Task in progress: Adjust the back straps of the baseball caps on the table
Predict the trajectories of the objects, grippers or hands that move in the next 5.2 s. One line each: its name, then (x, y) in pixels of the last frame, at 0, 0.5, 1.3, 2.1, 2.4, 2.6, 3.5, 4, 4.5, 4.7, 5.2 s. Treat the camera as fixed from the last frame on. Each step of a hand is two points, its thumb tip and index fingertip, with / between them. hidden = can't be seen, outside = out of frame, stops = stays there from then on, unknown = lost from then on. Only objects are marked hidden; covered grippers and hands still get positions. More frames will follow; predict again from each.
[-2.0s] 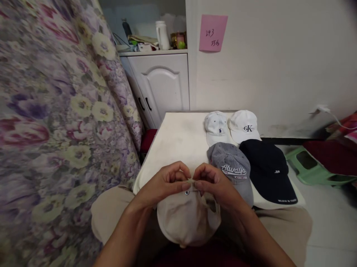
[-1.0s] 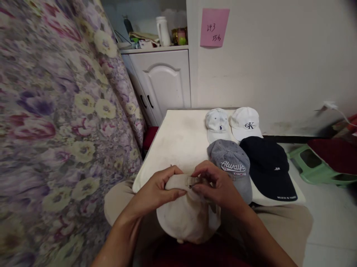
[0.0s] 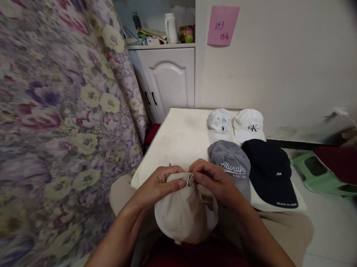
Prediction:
beige baseball cap: (185, 212) (188, 210) (188, 209) (190, 208) (192, 208) (191, 208) (191, 211) stops
left hand: (188, 183)/(187, 185) (192, 178)/(189, 182) (192, 176)/(189, 179) (191, 172)/(192, 178) (191, 173)/(192, 180) (190, 173)/(189, 179) (189, 172)/(185, 178) (190, 174)/(186, 179) (192, 175)/(189, 182) (188, 174)/(186, 183) (187, 181)/(185, 190)
right hand: (194, 176)/(194, 181) (196, 175)/(199, 179) (197, 178)/(198, 178) (196, 175)/(196, 178) (196, 175)/(195, 169) (197, 177)/(195, 170) (194, 180)/(196, 174) (193, 184)/(195, 176) (192, 180)/(194, 175) (195, 175)/(194, 172) (193, 180)/(192, 171)

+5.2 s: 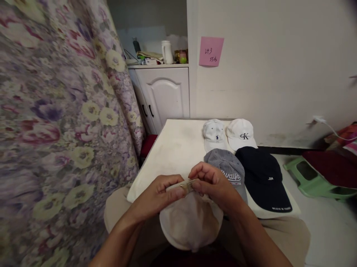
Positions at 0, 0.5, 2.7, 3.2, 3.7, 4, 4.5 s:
beige baseball cap: (191, 218) (187, 224) (170, 199) (173, 204) (177, 198) (174, 198) (167, 198)
left hand: (186, 188)/(184, 198) (181, 194)/(181, 201) (145, 181)/(156, 183) unknown
right hand: (191, 187)/(190, 179) (201, 179)/(199, 175) (195, 168)/(188, 168) (197, 171)/(185, 173) (196, 164)/(186, 164) (192, 163)/(183, 168) (187, 177)/(184, 179)

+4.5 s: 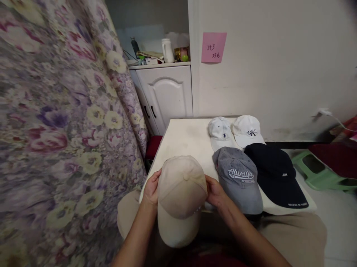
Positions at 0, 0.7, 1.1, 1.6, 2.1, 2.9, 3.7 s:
beige baseball cap: (181, 199) (180, 209) (182, 204) (181, 163) (192, 140) (192, 143) (192, 143)
left hand: (163, 171)/(167, 167) (157, 225)/(156, 215) (173, 243)/(173, 212) (169, 184)/(166, 165) (188, 150)/(185, 143) (186, 161)/(183, 160) (197, 178)/(197, 175)
right hand: (200, 177)/(196, 179) (202, 176)/(197, 177) (205, 174)/(200, 173) (200, 182)/(199, 183) (197, 181)/(196, 184) (197, 183)/(196, 185) (196, 195)/(196, 196)

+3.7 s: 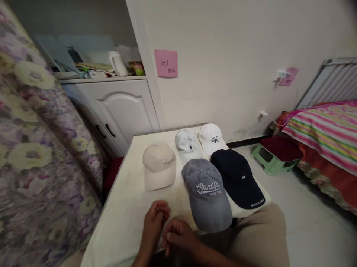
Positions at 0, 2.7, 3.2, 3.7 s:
left hand: (165, 211)/(165, 206) (179, 223)/(185, 222) stops
right hand: (163, 236)/(165, 235) (174, 239)/(175, 242) unknown

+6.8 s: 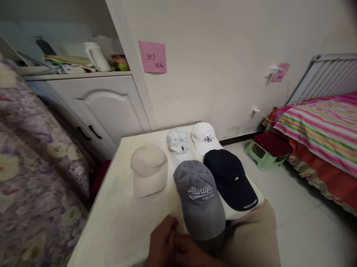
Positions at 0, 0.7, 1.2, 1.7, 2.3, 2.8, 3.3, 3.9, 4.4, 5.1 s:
left hand: (171, 230)/(176, 231) (171, 230)/(177, 231) (171, 229)/(176, 232) (174, 233)/(180, 232) (175, 197)/(153, 171) (170, 193)/(144, 165) (169, 194)/(143, 165) (163, 195)/(157, 179) (149, 211)/(147, 205) (146, 191)/(146, 181)

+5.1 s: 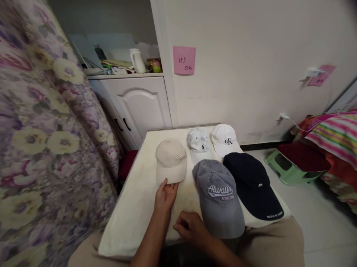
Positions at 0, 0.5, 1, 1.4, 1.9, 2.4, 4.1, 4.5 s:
beige baseball cap: (171, 161) (168, 169) (176, 196) (184, 213) (183, 242) (194, 262) outside outside
left hand: (168, 179)/(168, 170) (164, 192)/(163, 181) (169, 233)/(167, 220) (166, 240)/(166, 225) (152, 204)/(155, 200) (161, 212)/(162, 219) (178, 211)/(176, 223) (178, 212)/(176, 223)
right hand: (176, 228)/(180, 231) (177, 220)/(180, 226) unknown

